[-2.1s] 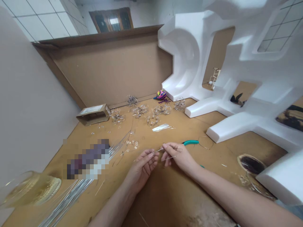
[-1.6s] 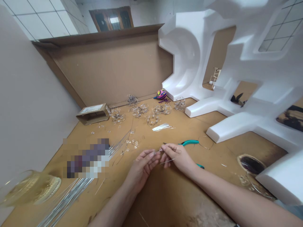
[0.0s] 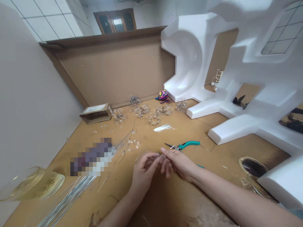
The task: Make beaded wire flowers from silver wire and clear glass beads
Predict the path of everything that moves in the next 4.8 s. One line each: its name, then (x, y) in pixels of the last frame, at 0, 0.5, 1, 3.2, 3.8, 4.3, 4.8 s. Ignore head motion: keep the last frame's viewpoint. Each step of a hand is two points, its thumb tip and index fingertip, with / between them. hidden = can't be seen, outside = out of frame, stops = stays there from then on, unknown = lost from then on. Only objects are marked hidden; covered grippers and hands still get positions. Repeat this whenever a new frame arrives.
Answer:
short silver wire with beads: (162, 157) (157, 157) (156, 159) hidden hidden (161, 148) (167, 142)
clear glass bead: hidden hidden hidden hidden hidden (105, 119) (149, 132)
left hand: (160, 159)/(159, 157) (155, 154)/(153, 159) (149, 153)/(149, 157) (102, 127)/(101, 126) (96, 123)/(97, 124) (103, 120)/(106, 118) (149, 131)/(151, 131)
right hand: (161, 147)/(160, 164) (160, 156)/(162, 157) (163, 156)/(160, 159) unknown

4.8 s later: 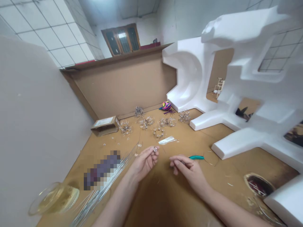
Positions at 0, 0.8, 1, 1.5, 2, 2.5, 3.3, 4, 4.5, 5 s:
clear glass bead: (155, 149) (158, 147) (159, 147) (159, 147) (158, 146) (162, 151) (165, 153) (165, 155) hidden hidden
left hand: (155, 149)/(157, 149) (156, 144)/(159, 147) (158, 143)/(161, 148) (158, 143)/(160, 148) (158, 143)/(160, 148) (160, 145)/(163, 149) (165, 150)/(162, 151) (166, 151)/(168, 154) (166, 156)/(165, 154) (152, 150)/(152, 149)
right hand: (174, 160)/(170, 160) (172, 162)/(167, 164) (173, 162)/(168, 164) (173, 163)/(168, 164) (173, 163)/(168, 164) (173, 160)/(168, 161) (179, 154)/(172, 155) (177, 153)/(172, 162) (177, 152)/(176, 165) (176, 151)/(175, 163)

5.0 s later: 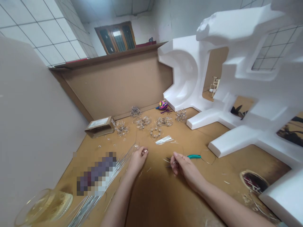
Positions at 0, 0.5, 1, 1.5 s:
left hand: (149, 151)/(148, 150) (162, 153)/(163, 155) (159, 149)/(159, 151) (160, 147)/(157, 148)

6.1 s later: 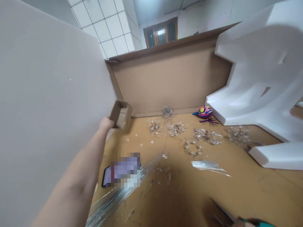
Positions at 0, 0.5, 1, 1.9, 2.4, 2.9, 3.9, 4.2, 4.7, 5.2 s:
teal-handled pliers: (251, 223) (251, 223) (251, 223) (251, 223) (251, 223) (251, 223) (251, 223) (251, 223) outside outside
wire loop strung with clear beads: (164, 176) (164, 176) (164, 176) (164, 176) (162, 186) (185, 204) (172, 208) (189, 221) stops

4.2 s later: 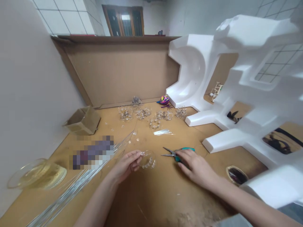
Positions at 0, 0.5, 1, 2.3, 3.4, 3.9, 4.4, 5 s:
teal-handled pliers: (177, 154) (178, 157) (172, 164) (164, 158) (168, 154) (170, 146) (175, 148) (175, 148)
wire loop strung with clear beads: (149, 161) (148, 161) (149, 160) (153, 157) (155, 158) (151, 159) stops
left hand: (142, 153)/(143, 158) (141, 153)/(143, 157) (143, 152)/(144, 154) (152, 159)/(154, 161) (153, 156)/(153, 165) (140, 147)/(142, 151) unknown
right hand: (178, 167)/(173, 155) (185, 169)/(177, 151) (184, 174)/(171, 172) (170, 173)/(163, 167) (166, 170)/(164, 164) (170, 155)/(167, 150) (169, 194)/(159, 174) (169, 173)/(172, 177)

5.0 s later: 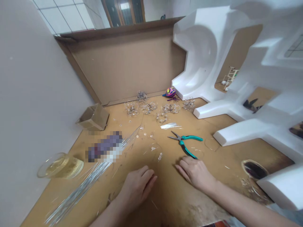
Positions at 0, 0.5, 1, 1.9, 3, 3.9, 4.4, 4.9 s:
left hand: (153, 176)/(153, 179) (169, 174)/(172, 174) (172, 164)/(175, 157) (137, 141)/(136, 141) (145, 143)/(143, 142) (153, 147)/(153, 147) (154, 150)/(154, 150) (152, 152)/(152, 152)
right hand: (178, 166)/(181, 170) (196, 173)/(196, 172) (175, 158)/(173, 150) (158, 142)/(157, 144) (167, 143)/(166, 144) (168, 140)/(168, 141) (178, 135)/(176, 125) (170, 147)/(165, 135)

